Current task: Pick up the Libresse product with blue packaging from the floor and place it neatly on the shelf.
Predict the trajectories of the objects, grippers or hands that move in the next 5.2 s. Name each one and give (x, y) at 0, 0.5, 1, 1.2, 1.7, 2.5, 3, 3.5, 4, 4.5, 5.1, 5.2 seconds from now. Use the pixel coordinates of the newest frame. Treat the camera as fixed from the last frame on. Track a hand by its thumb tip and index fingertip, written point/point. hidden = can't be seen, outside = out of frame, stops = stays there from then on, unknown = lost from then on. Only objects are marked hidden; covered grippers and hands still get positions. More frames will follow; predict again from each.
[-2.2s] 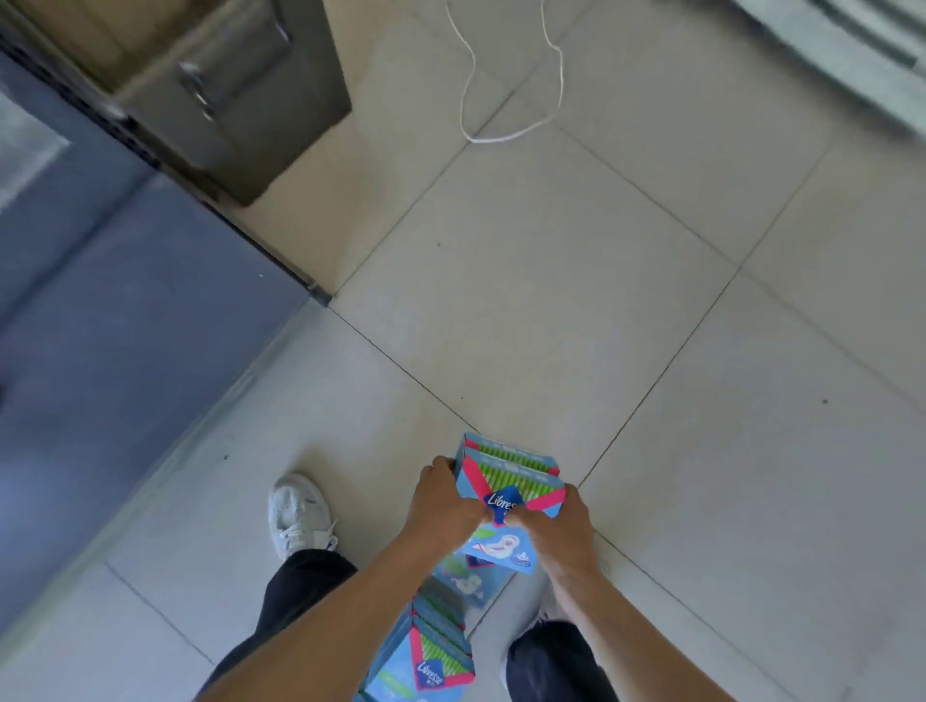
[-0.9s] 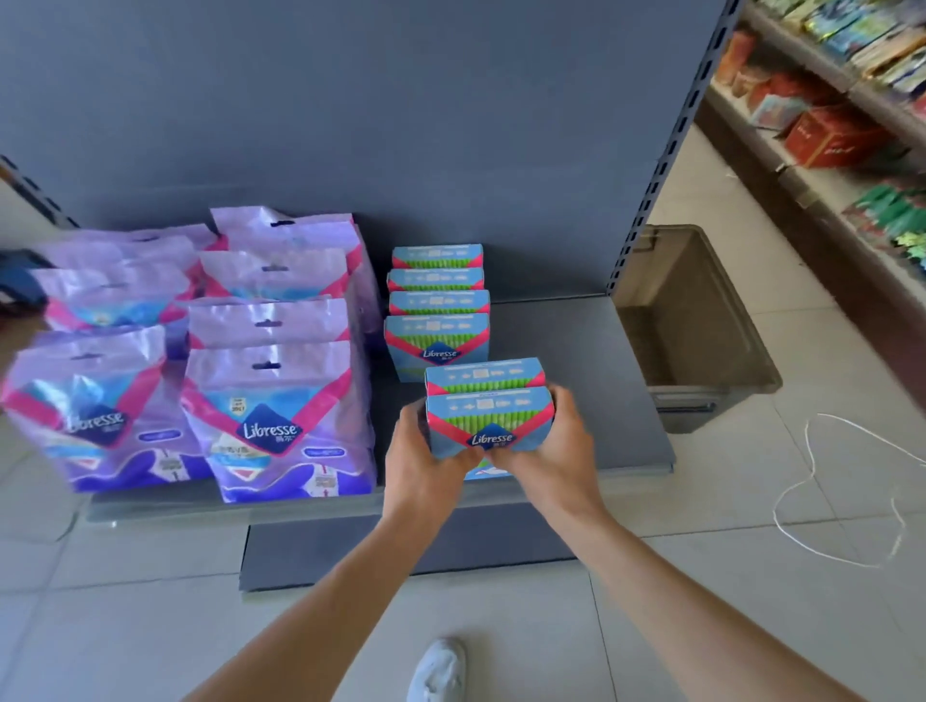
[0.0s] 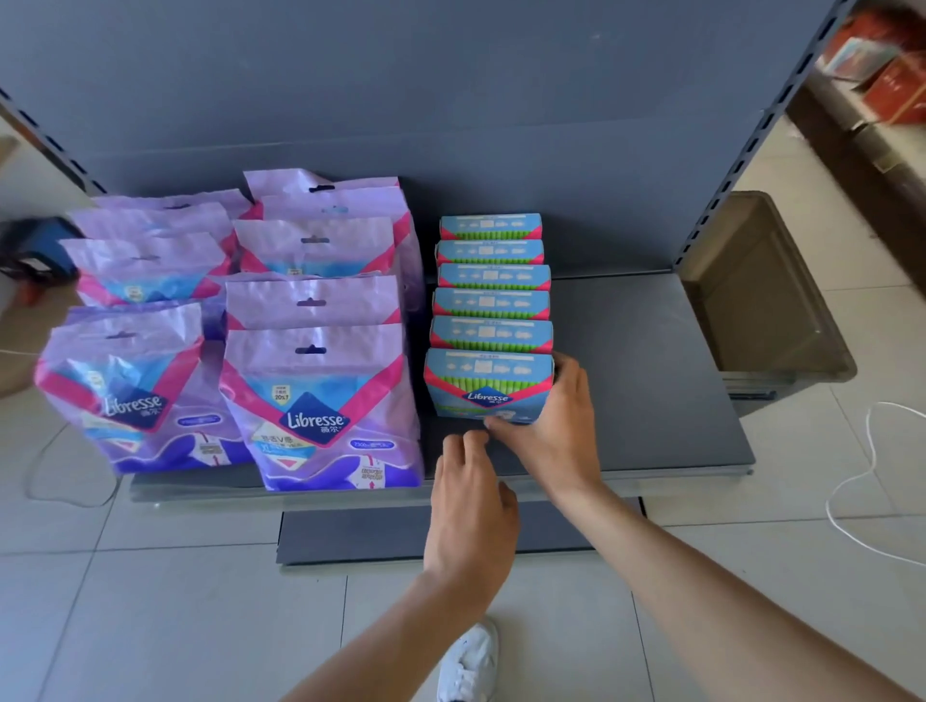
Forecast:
blue Libresse pack pair: (489, 373) (485, 350) stops
blue Libresse pack pair: outside outside outside outside outside outside outside (672, 484) (506, 440) (500, 423) (491, 434) (491, 434)
left hand: (493, 479)/(491, 430) (546, 584)/(577, 539) outside outside outside outside outside/(919, 591) (651, 504)/(594, 457) (488, 472)/(455, 428) (464, 518)/(442, 463) (551, 596)/(529, 540) (618, 640)/(606, 566)
right hand: (483, 418)/(534, 363) (626, 583)/(644, 504) outside outside outside outside outside (632, 527)/(705, 471) (485, 477)/(541, 428) (478, 466)/(533, 418) (599, 597)/(642, 500) (649, 668)/(679, 557)

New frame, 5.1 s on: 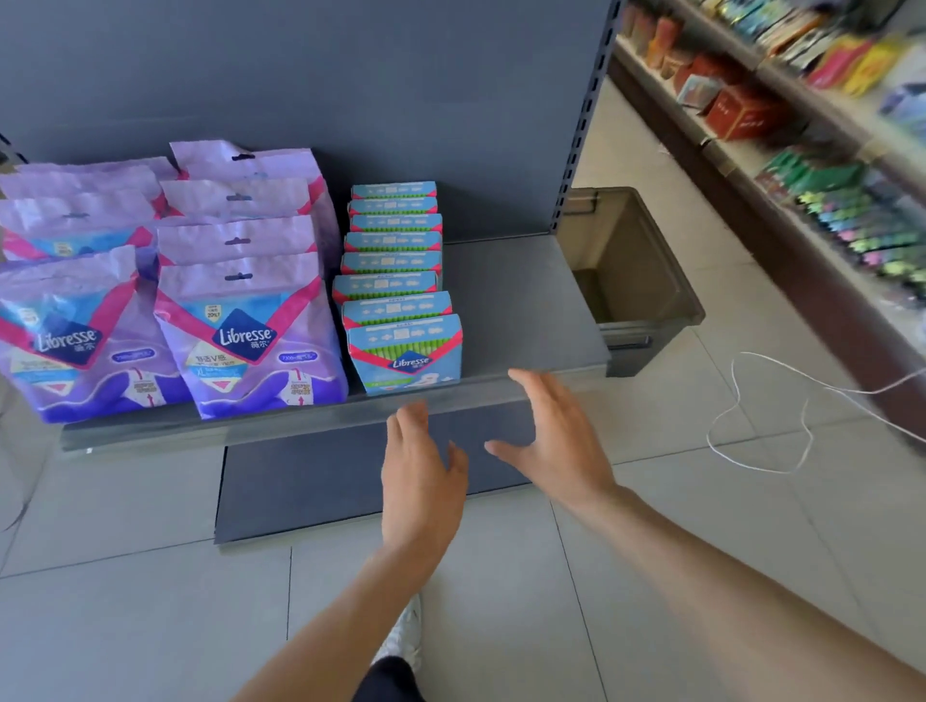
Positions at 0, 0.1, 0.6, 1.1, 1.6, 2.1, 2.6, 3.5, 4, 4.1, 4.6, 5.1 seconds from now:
blue Libresse pack pair: outside outside outside outside outside outside (749, 530) (555, 239) (512, 210) stops
left hand: (447, 441)/(428, 405) (499, 466)/(488, 417) (619, 614)/(627, 568) outside outside outside (695, 521)/(690, 482) (541, 262)/(518, 232) (508, 239)/(482, 211) (506, 234)/(477, 207) (499, 240)/(472, 227) (516, 244)/(501, 222)
right hand: (484, 441)/(512, 368) (521, 480)/(538, 400) (684, 654)/(720, 611) outside outside outside (769, 571)/(776, 540) (556, 266)/(579, 237) (519, 237)/(535, 208) (514, 234)/(533, 206) (511, 227)/(535, 204) (529, 251)/(545, 239)

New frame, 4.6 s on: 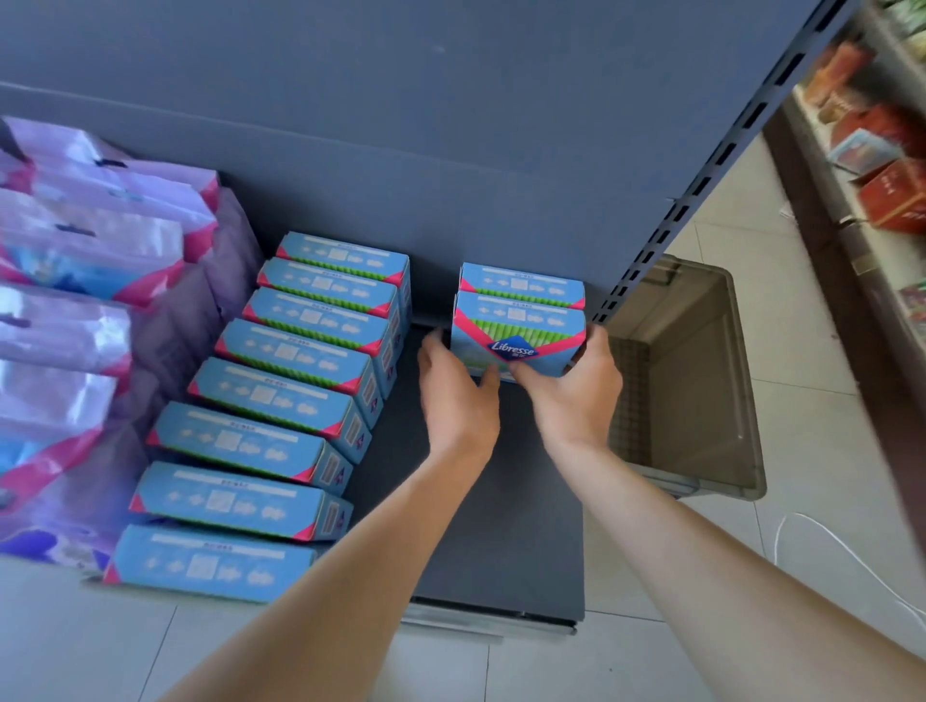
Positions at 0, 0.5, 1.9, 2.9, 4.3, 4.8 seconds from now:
blue Libresse pack pair: outside outside outside outside (566, 583) (532, 430)
left hand: (488, 369)/(456, 334) (487, 420)/(477, 374) outside outside (492, 607)/(471, 542) (468, 471)/(461, 405)
right hand: (507, 360)/(555, 337) (509, 429)/(548, 403) outside outside (554, 624)/(620, 544) (519, 465)/(571, 431)

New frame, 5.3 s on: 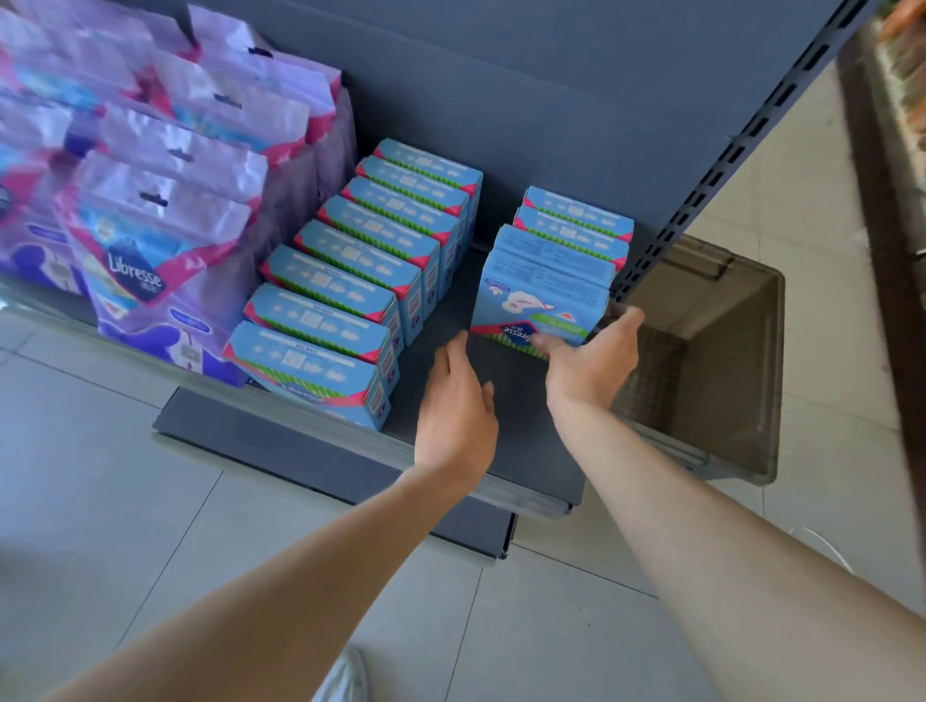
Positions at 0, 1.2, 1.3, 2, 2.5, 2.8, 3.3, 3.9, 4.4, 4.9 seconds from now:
blue Libresse pack pair: (543, 294) (556, 281) stops
blue Libresse pack pair: outside outside outside outside outside outside (20, 500) (536, 390) (532, 370) (533, 352)
left hand: (481, 377)/(459, 324) outside/(188, 654) outside outside outside outside outside (505, 405)/(466, 350) (499, 399)/(483, 355) (502, 381)/(470, 340)
right hand: (533, 333)/(599, 312) outside/(233, 640) outside outside outside outside (8, 515)/(77, 473) (534, 427)/(580, 417) (519, 413)/(573, 391) (526, 387)/(578, 389)

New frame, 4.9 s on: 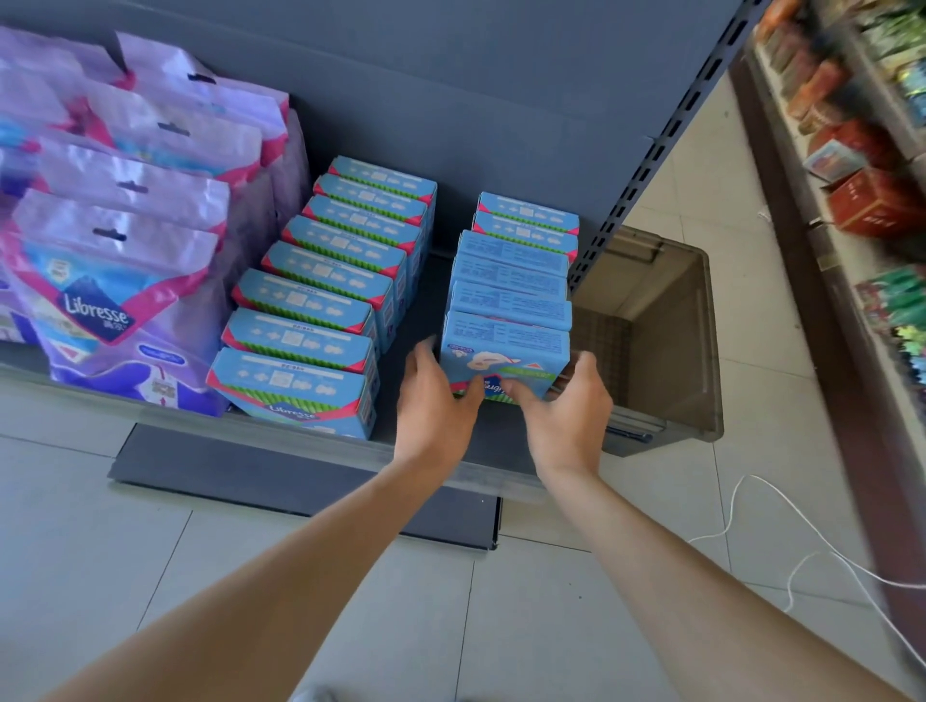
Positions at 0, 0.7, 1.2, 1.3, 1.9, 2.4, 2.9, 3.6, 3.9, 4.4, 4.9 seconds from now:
left hand: (480, 374)/(445, 340) (459, 428)/(452, 420) (322, 521)/(321, 518) (236, 558)/(234, 560) outside outside outside outside outside outside outside/(293, 633)
right hand: (503, 378)/(550, 373) (516, 391)/(531, 416) (351, 508)/(375, 528) (281, 540)/(307, 561) outside outside outside outside outside outside outside

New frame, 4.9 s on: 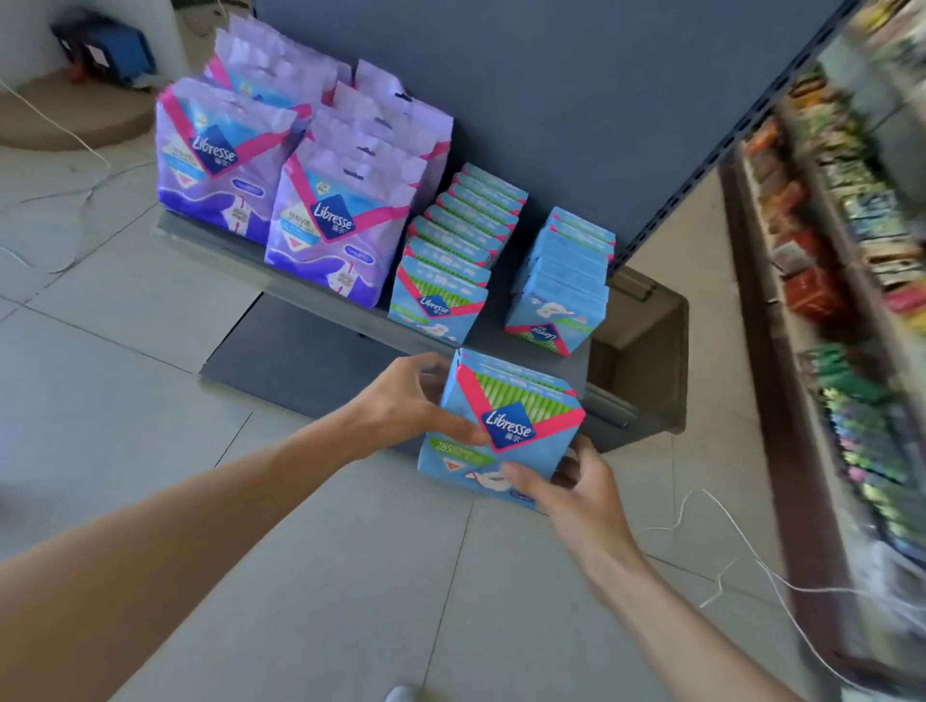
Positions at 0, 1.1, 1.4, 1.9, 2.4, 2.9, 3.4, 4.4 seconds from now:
blue Libresse pack pair: (456, 239) (456, 239) (456, 239) (456, 239) (456, 239) (456, 239) (469, 255) (478, 255)
blue Libresse pack pair: (440, 292) (440, 292) (440, 292) (440, 292) (441, 290) (462, 294) (455, 303) (451, 297)
blue Libresse pack pair: (557, 311) (557, 311) (557, 311) (557, 311) (557, 311) (557, 311) (556, 290) (550, 287)
blue Libresse pack pair: (501, 430) (562, 328) (561, 329) (562, 333) (554, 328) (544, 318) (539, 327) (539, 334)
left hand: (476, 440)/(470, 387) (536, 362)/(514, 313) (521, 385)/(524, 360) (475, 378)/(506, 343) (438, 310)/(471, 249) (478, 270)/(483, 212) (501, 270)/(504, 230) (488, 214)/(502, 205)
right hand: (499, 470)/(527, 435) (545, 349)/(578, 341) (543, 353)/(577, 348) (565, 384)/(606, 350) (524, 356)/(563, 301) (532, 300)/(569, 274) (518, 275)/(560, 261) (582, 257)/(580, 249)

